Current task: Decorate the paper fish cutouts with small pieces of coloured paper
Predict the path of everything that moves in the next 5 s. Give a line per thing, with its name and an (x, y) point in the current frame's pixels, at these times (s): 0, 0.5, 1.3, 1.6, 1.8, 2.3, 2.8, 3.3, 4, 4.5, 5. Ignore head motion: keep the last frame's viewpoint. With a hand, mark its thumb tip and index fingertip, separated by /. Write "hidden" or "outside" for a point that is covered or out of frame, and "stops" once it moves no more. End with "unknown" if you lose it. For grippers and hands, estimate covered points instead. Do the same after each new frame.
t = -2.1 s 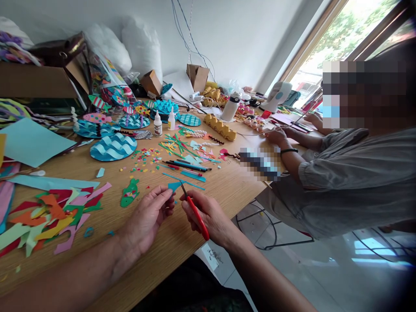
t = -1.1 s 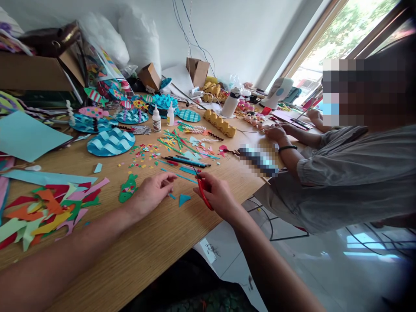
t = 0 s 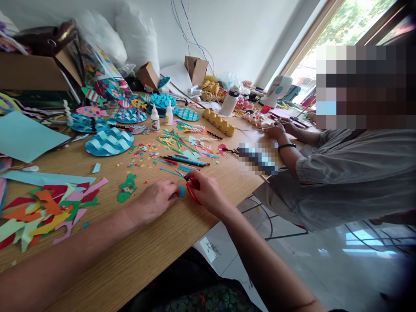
red-handled scissors: (190, 188) (194, 186) (195, 185) (189, 188) (181, 189) (182, 208) (179, 201) (181, 198) (191, 207) (188, 208) (187, 209)
left hand: (178, 196)/(180, 198) (175, 192)/(179, 196) (176, 190)/(179, 195) (173, 185)/(171, 188) (170, 191)/(170, 194) (176, 205)/(175, 207) (169, 202)/(172, 202) (161, 192)/(159, 193) (156, 189)/(155, 190) (160, 193)/(161, 197) (163, 196)/(164, 200)
right hand: (190, 185)/(185, 179) (191, 184)/(187, 176) (190, 185)/(188, 176) (176, 188)/(180, 176) (169, 191)/(173, 179) (175, 206)/(172, 195) (172, 200)/(170, 189) (170, 196)/(168, 186) (181, 209)/(191, 202) (176, 212)/(190, 206) (176, 214)/(190, 208)

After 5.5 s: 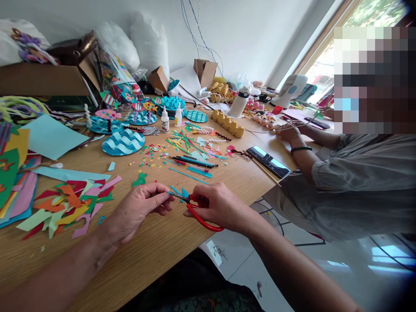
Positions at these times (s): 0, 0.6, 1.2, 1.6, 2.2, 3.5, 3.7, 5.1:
red-handled scissors: (196, 209) (195, 210) (195, 210) (196, 210) (196, 211) (173, 192) (168, 195) (184, 204)
tiny blue paper piece: (170, 194) (170, 195) (170, 195) (170, 196) (172, 199) hidden hidden (173, 208)
left hand: (173, 194)/(174, 198) (173, 196)/(173, 200) (172, 195)/(171, 199) (173, 196)/(170, 201) (176, 199)/(173, 203) (166, 188)/(165, 198) (166, 191)/(166, 196) (178, 212)/(176, 215)
right hand: (185, 213)/(199, 207) (188, 212)/(200, 208) (189, 210)/(198, 207) (189, 211)/(198, 208) (187, 214)/(199, 210) (175, 193)/(173, 188) (175, 197)/(168, 194) (176, 208)/(181, 200)

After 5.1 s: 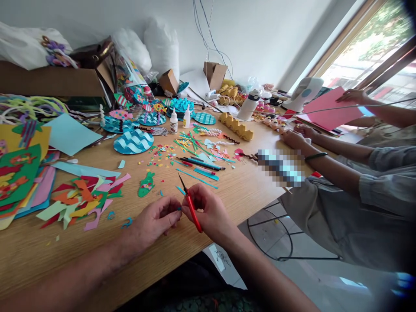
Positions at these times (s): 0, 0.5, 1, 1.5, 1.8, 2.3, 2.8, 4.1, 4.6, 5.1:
red-handled scissors: (191, 205) (182, 202) (182, 192) (213, 190) (218, 193) (223, 188) hidden (197, 205) stops
tiny blue paper piece: (179, 209) (172, 208) (160, 197) (150, 190) (158, 191) (164, 192) (163, 190) (171, 188) (170, 191) (169, 193)
left hand: (185, 212)/(182, 216) (174, 210)/(171, 214) (163, 199)/(159, 203) (155, 191)/(150, 195) (161, 192)/(156, 195) (165, 195)/(163, 197) (166, 190)/(162, 193) (172, 188)/(171, 191) (171, 190)/(170, 194) (173, 192)/(169, 195)
right hand: (183, 208)/(188, 201) (174, 207)/(179, 200) (183, 197)/(186, 196) (214, 191)/(218, 194) (211, 186)/(211, 188) (170, 191)/(167, 196) (198, 187)/(197, 191) (190, 205)/(197, 208) (189, 207)/(199, 210) (191, 208)/(200, 211)

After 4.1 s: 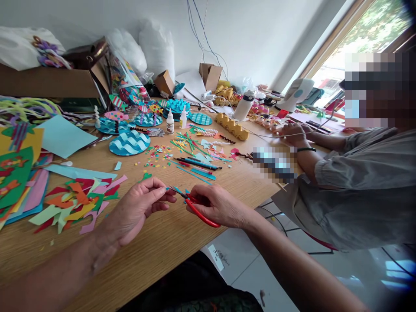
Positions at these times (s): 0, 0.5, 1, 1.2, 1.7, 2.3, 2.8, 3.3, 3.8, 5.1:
red-handled scissors: (194, 205) (193, 205) (192, 207) (192, 207) (191, 207) (190, 208) (190, 208) (217, 192) (222, 189) (222, 189)
right hand: (187, 205)/(194, 207) (186, 207)/(196, 210) (188, 208)/(197, 211) (188, 208)/(197, 210) (186, 207)/(195, 209) (185, 209)/(194, 210) (187, 208)/(193, 209) (216, 192)/(223, 195) (173, 192)/(170, 195) (166, 185)/(165, 189)

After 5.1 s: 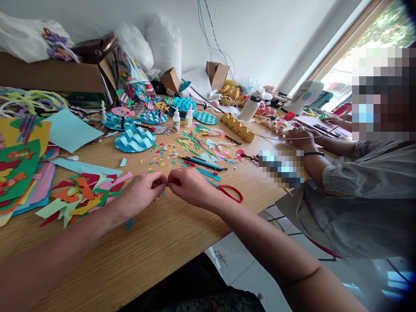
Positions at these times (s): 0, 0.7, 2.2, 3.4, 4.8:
tiny blue paper piece: (167, 183) (166, 181) (152, 183) stops
left hand: (168, 185)/(167, 189) (168, 183)/(165, 188) (139, 186)/(146, 188) (133, 189)/(144, 191) (132, 198)/(146, 196)
right hand: (172, 184)/(170, 188) (169, 181)/(169, 183) (157, 183)/(157, 187) (160, 183)/(158, 185) (159, 184)/(152, 185)

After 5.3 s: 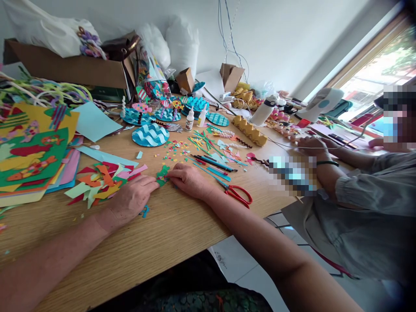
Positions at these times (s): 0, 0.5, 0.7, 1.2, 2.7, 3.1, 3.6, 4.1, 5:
left hand: (148, 188)/(161, 189) (148, 187)/(161, 187) (149, 187)/(161, 187) (148, 187)/(160, 186) (149, 188)/(161, 187) (148, 187)/(160, 186) (149, 186)/(160, 186) (148, 186)/(160, 186) (138, 173)/(147, 173)
right hand: (171, 179)/(165, 179) (174, 178)/(165, 179) (173, 179)/(163, 179) (173, 179)/(163, 179) (179, 173)/(170, 173) (180, 177)/(170, 179) (177, 179)/(164, 180) (176, 180)/(163, 179) (182, 170)/(173, 171)

